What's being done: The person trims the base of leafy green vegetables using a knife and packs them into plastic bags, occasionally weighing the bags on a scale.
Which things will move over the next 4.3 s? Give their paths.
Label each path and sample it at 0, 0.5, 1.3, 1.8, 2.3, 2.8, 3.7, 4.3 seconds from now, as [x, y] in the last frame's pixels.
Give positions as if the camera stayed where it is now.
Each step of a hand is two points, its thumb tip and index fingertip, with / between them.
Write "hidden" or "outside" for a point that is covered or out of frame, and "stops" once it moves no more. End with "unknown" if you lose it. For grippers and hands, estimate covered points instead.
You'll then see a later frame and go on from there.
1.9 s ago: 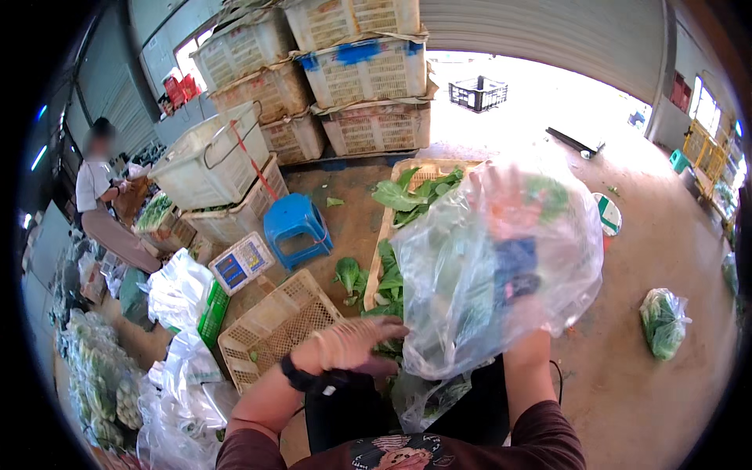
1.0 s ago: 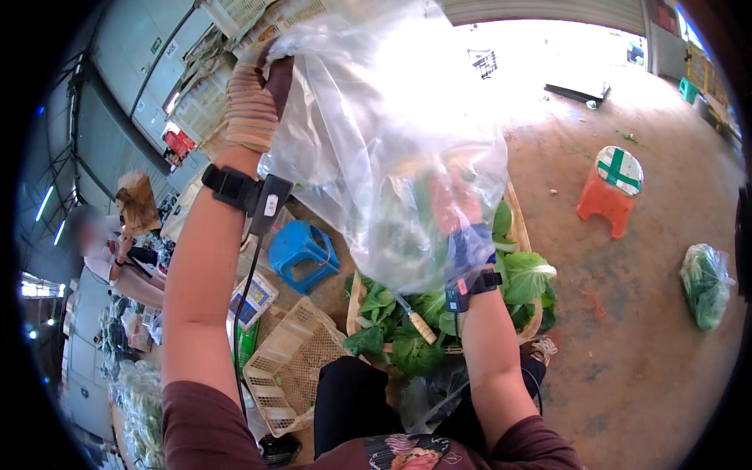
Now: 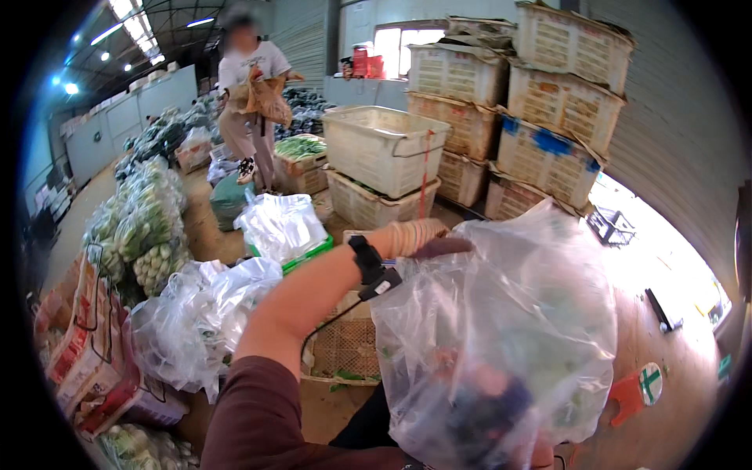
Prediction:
clear plastic bag: [499, 335] [398, 300] [359, 336] [367, 327] [369, 328] [370, 328] [372, 328] [359, 331]
left hand: [470, 251]/[445, 262] [345, 347]/[335, 311] [288, 336]/[292, 324] [311, 301]/[300, 285] [350, 372]/[351, 368] [373, 343]/[370, 344] [365, 356]/[362, 347] [348, 347]/[343, 345]
right hand: [521, 324]/[478, 291] [327, 312]/[323, 309] [418, 373]/[422, 355] [399, 335]/[406, 334] [372, 339]/[373, 327] [380, 356]/[377, 347] [389, 325]/[398, 323] [512, 419]/[516, 409]

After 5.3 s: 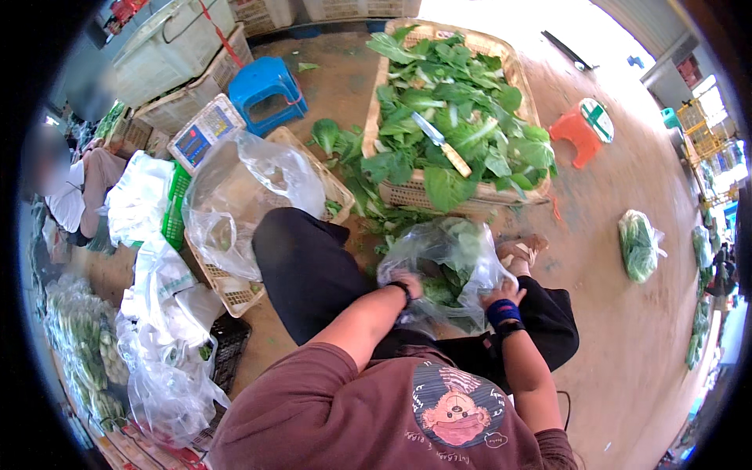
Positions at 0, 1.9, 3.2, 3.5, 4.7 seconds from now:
plastic bag of leafy greens: [447, 270] [422, 269] hidden [429, 264] [429, 264]
knife with wooden handle: [442, 143] [442, 143] [442, 143] [442, 138] [443, 104]
bok choy head: hidden hidden [462, 243] [431, 148] [428, 113]
left hand: [425, 286]/[417, 275] [392, 307]/[390, 309] [444, 193]/[467, 188] [403, 107]/[422, 112] [436, 120]/[418, 85]
right hand: [482, 295]/[497, 285] [413, 290]/[406, 282] [468, 202]/[462, 159] [505, 105]/[499, 104] [457, 129]/[460, 121]

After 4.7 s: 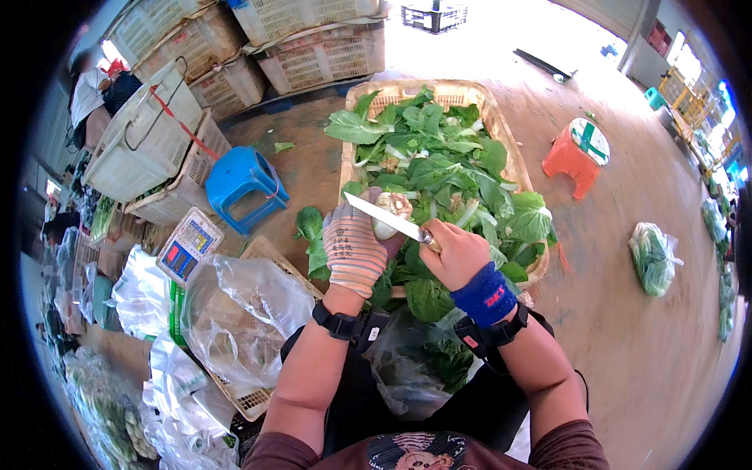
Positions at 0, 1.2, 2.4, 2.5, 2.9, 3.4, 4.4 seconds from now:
knife with wooden handle: [405, 227] [459, 196] [465, 185] [464, 183] [435, 216] [501, 188] [483, 282]
bok choy head: [394, 229] [421, 200] [427, 156] [431, 156] [360, 188] [417, 162] [254, 306]
left hand: [405, 236]/[377, 195] [426, 247]/[422, 197] [422, 231]/[385, 190] [418, 231]/[380, 190] [392, 220]/[389, 197] [410, 237]/[419, 209] [245, 313]/[244, 316]
right hand: [429, 245]/[431, 232] [452, 203]/[422, 199] [443, 198]/[440, 200] [441, 194]/[436, 195] [412, 239]/[422, 189] [479, 204]/[477, 191] [465, 281]/[462, 278]

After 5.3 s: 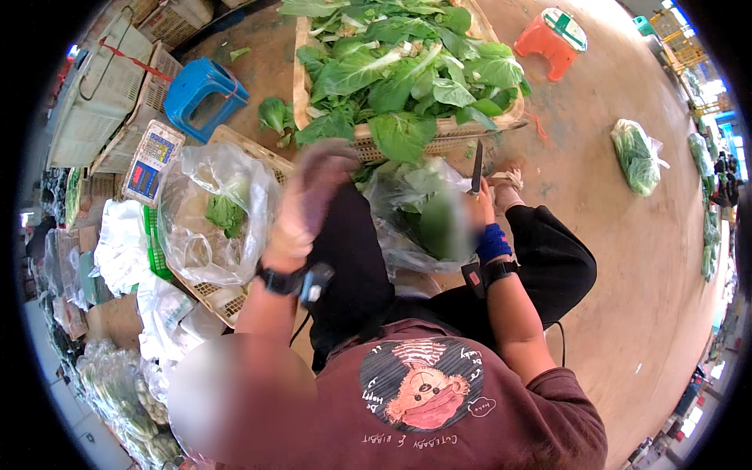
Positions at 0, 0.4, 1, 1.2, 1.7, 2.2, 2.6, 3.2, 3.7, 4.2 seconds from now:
plastic bag of leafy greens: [421, 217] [410, 209] [411, 203] [407, 208] [428, 216] [423, 228] stops
knife with wooden handle: [476, 182] [440, 191] [492, 161] [481, 158] [502, 159] [493, 181] [459, 115] [423, 38] [410, 55] [416, 29]
bok choy head: hidden hidden hidden hidden [428, 207] [434, 220] [395, 217] [397, 88] [387, 112] [376, 117]
left hand: [334, 165]/[342, 148] [396, 208]/[389, 200] [453, 175]/[449, 172] [452, 178]/[448, 171] [423, 211]/[414, 189] [448, 219]/[421, 154] [385, 153]/[406, 126] [360, 47]/[376, 40] [382, 72]/[370, 55] [390, 87]/[384, 60]
right hand: [456, 195]/[457, 183] [433, 210]/[437, 205] [472, 163]/[480, 158] [461, 166]/[469, 157] [477, 164]/[477, 166] [440, 226]/[455, 179] [417, 165]/[432, 160] [408, 79]/[420, 60] [388, 77]/[402, 57] [405, 63]/[421, 56]

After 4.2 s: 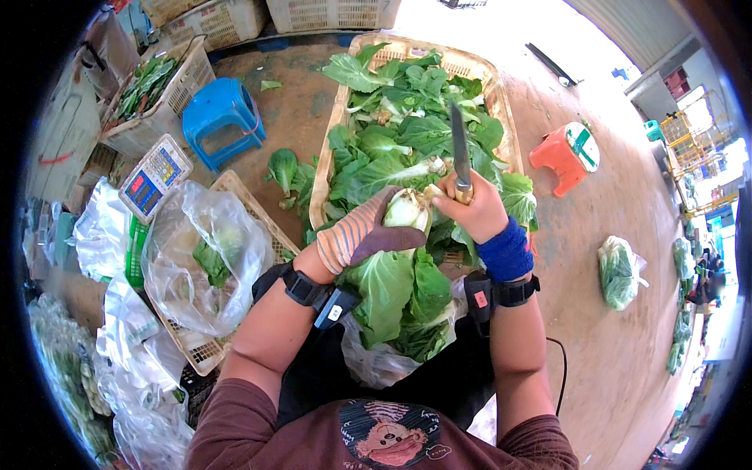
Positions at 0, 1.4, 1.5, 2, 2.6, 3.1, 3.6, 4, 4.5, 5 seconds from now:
knife with wooden handle: [462, 164] [418, 216] [428, 205] [466, 224] [478, 213] [505, 206] [544, 173] [521, 173] [560, 193] [557, 212]
bok choy head: [399, 258] [404, 247] [407, 249] [428, 255] [456, 281] [471, 219] [395, 199] [322, 213] [179, 284] [229, 251]
loose bok choy leaf: hidden hidden hidden hidden [404, 243] [382, 182] hidden hidden hidden hidden
left hand: [423, 237]/[422, 193] [425, 240]/[408, 198] [432, 243]/[414, 197] [443, 215]/[428, 179] [441, 229]/[435, 213] [467, 259]/[446, 178] [354, 176]/[378, 167] [256, 197]/[298, 172] [183, 273]/[174, 252] [255, 251]/[252, 238]
right hand: [440, 198]/[457, 196] [443, 228]/[445, 215] [462, 223]/[465, 213] [437, 242]/[455, 214] [466, 255]/[462, 231] [480, 208]/[501, 194] [503, 186]/[510, 198] [481, 179]/[487, 192] [526, 195]/[529, 202] [526, 218]/[528, 217]

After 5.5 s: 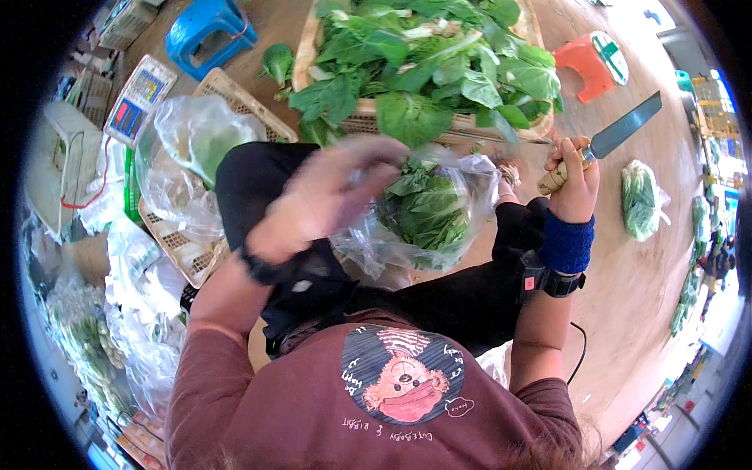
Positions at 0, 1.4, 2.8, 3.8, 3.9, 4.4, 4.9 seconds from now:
knife with wooden handle: [603, 143] [571, 111] [566, 44] [405, 46] [406, 45] [462, 15] [539, 39]
bok choy head: hidden [394, 196] [399, 75] [407, 64] [405, 64] [406, 56] [473, 83]
left hand: [389, 175]/[398, 155] [394, 189]/[399, 170] [357, 48]/[370, 30] [424, 62]/[397, 22] [422, 65]/[393, 24] [413, 14]/[395, 0] outside
right hand: [566, 143]/[564, 148] [543, 115]/[541, 122] [537, 63]/[535, 65] [453, 61]/[452, 49] [451, 61]/[453, 51] [423, 43]/[444, 35] [510, 51]/[489, 49]

